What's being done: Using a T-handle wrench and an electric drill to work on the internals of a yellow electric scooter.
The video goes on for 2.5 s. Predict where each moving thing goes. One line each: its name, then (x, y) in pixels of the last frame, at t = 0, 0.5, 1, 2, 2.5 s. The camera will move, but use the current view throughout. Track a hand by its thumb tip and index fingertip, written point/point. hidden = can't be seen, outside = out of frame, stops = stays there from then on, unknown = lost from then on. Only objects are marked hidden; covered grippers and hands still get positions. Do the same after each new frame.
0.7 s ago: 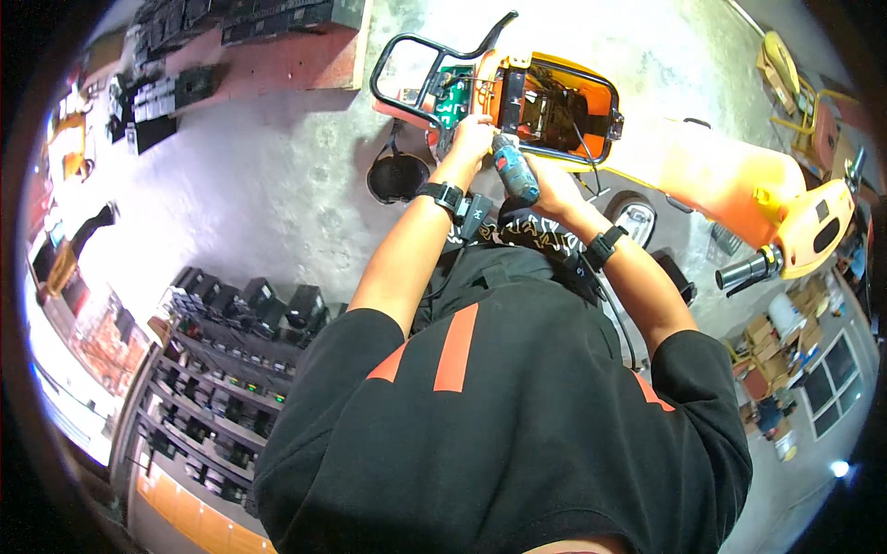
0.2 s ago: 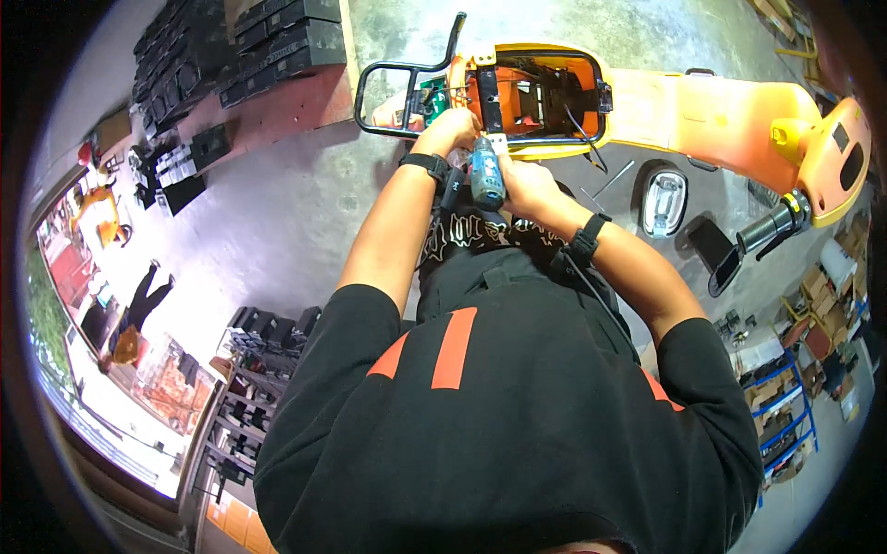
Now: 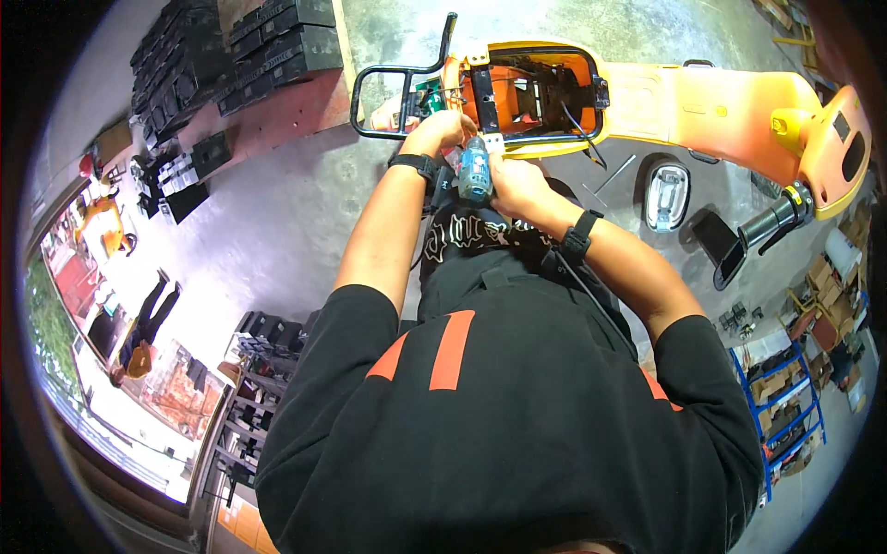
blue and black electric drill: (474, 170) (469, 170) (470, 175) (479, 169) (510, 122)
right hand: (496, 193)/(497, 167) (491, 192)/(494, 168) (491, 194)/(493, 174) (495, 188)/(501, 169) (509, 152)/(506, 146)

